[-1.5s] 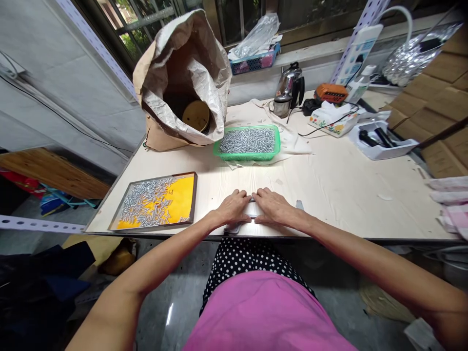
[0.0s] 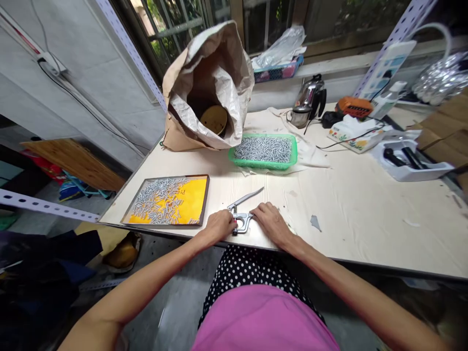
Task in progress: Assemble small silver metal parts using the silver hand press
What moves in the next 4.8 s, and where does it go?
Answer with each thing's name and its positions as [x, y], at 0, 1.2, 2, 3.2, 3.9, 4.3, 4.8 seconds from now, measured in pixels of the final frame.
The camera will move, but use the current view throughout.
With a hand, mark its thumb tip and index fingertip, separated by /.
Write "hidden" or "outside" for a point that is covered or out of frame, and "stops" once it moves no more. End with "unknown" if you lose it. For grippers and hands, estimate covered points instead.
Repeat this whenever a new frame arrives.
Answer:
small silver metal part: hidden hidden hidden hidden hidden [216, 197] [233, 220]
left hand: [234, 223]/[231, 227] [174, 189]/[177, 192] [184, 186]/[191, 182] [193, 186]/[197, 187] [202, 185]/[206, 187] [216, 197]/[216, 198] [237, 218]/[232, 223]

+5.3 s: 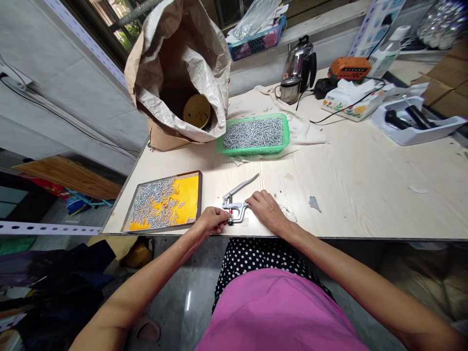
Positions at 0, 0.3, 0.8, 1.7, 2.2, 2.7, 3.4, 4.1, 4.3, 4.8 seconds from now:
silver hand press: [238, 206] [239, 206] [242, 209] [250, 214] [249, 214] [255, 209] [256, 210] [241, 216] [239, 218] [235, 212]
small silver metal part: [230, 215] [231, 217] [232, 222] [237, 225] [238, 225] hidden hidden [229, 225] [230, 227] [226, 220]
left hand: [235, 214]/[228, 221] [236, 217]/[228, 223] [239, 222]/[229, 228] [242, 225]/[235, 231] [243, 224]/[233, 233] [256, 218]/[257, 199] [254, 214]/[251, 209] [228, 218]/[220, 225] [232, 225]/[224, 229] [224, 220]/[221, 229]
right hand: [248, 204]/[247, 204] [248, 206]/[247, 205] [245, 186]/[245, 187] [262, 224]/[252, 192] [260, 218]/[252, 197] [262, 219]/[254, 193] [258, 213]/[261, 210] [256, 206]/[250, 195] [249, 215]/[242, 207] [242, 212]/[245, 212]

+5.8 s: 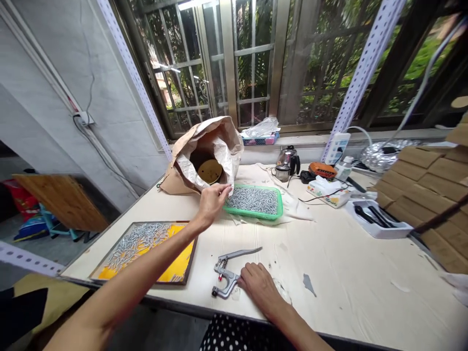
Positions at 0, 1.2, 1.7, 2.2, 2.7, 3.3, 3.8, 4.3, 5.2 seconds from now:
silver hand press: [230, 274] [230, 274] [232, 272] [233, 272] [232, 276] [234, 275] [237, 274] [248, 274] [242, 256]
small silver metal part: hidden [182, 254] [221, 278] [220, 282] [219, 286] [219, 287] hidden hidden hidden
left hand: [230, 189]/[232, 188] [181, 255]/[182, 256] [222, 275]/[219, 281] [222, 279]/[219, 286] [223, 283]/[219, 289] [222, 284]/[218, 291] [231, 280]/[229, 273] [247, 288]/[250, 263] [244, 270]/[243, 255]
right hand: [240, 273]/[245, 278] [241, 277]/[246, 282] [245, 279]/[246, 281] [245, 278]/[246, 281] [245, 284]/[246, 276] [249, 287]/[248, 254] [249, 283]/[252, 268] [253, 293]/[252, 266] [248, 267]/[247, 244]

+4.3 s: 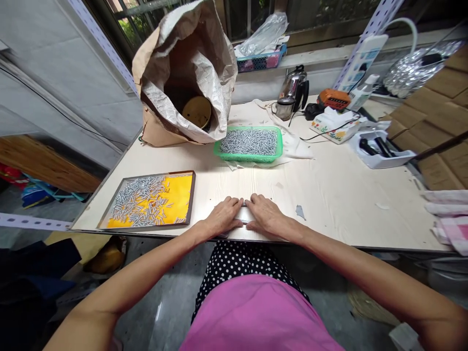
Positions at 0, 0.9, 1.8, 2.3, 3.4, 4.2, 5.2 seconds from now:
silver hand press: [244, 213] [237, 199] [225, 211] [223, 211] [223, 211] [229, 214] [232, 216]
small silver metal part: hidden hidden [216, 220] [204, 142] hidden hidden hidden
small silver metal part: hidden hidden hidden hidden [187, 193] [219, 222] [221, 229]
left hand: [243, 223]/[245, 204] [240, 210]/[239, 198] [215, 219]/[212, 221] [201, 145]/[200, 142] [185, 196]/[187, 200] [220, 221]/[219, 225] [227, 229]/[218, 233]
right hand: [249, 226]/[247, 206] [243, 207]/[242, 188] [243, 214]/[236, 215] [245, 211]/[239, 213] [243, 212]/[240, 215] [248, 215]/[243, 218] [245, 198]/[243, 194]

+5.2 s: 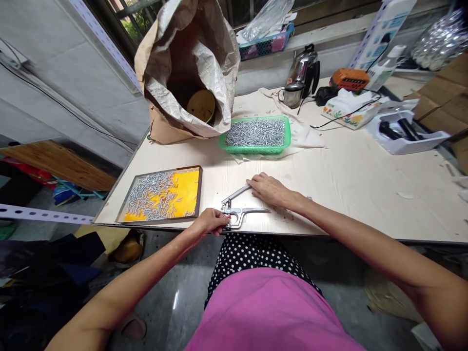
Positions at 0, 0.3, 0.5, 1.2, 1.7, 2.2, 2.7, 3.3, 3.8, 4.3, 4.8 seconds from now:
silver hand press: [239, 209] [240, 210] [241, 211] [251, 207] [251, 205] [238, 209] stops
small silver metal part: [228, 221] [228, 221] [229, 222] hidden hidden hidden [226, 221] [211, 136] hidden hidden hidden
left hand: [234, 222]/[225, 225] [235, 221]/[227, 225] [235, 221]/[227, 225] [252, 214]/[254, 198] [253, 208]/[248, 208] [231, 208]/[229, 204] [223, 220]/[221, 224] [207, 139]/[205, 138] [190, 186]/[193, 188] [189, 187]/[192, 189] [226, 213]/[226, 215]
right hand: [251, 191]/[249, 187] [251, 197]/[253, 192] [255, 218]/[249, 190] [257, 216]/[250, 192] [252, 209]/[256, 206] [256, 206]/[253, 192] [246, 210]/[245, 211] [247, 208]/[245, 210] [245, 211]/[243, 209] [245, 210]/[244, 209] [245, 209]/[247, 209]

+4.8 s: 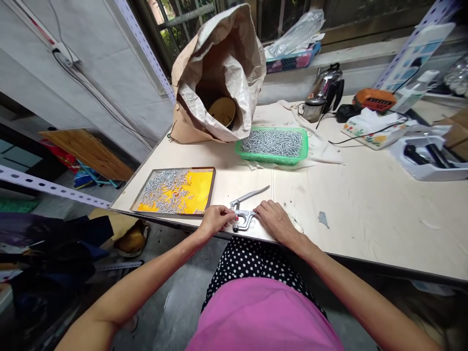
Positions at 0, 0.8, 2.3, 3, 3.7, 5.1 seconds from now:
small silver metal part: [236, 218] [235, 222] [237, 224] [237, 224] hidden [226, 213]
left hand: [235, 215]/[235, 218] [240, 219]/[233, 226] [246, 223]/[234, 229] [245, 223]/[234, 229] [251, 221]/[248, 217] [227, 211]/[225, 216]
right hand: [254, 214]/[257, 214] [255, 214]/[256, 213] [255, 200]/[251, 198] [262, 221]/[256, 191] [264, 221]/[263, 203] [262, 219]/[260, 210]

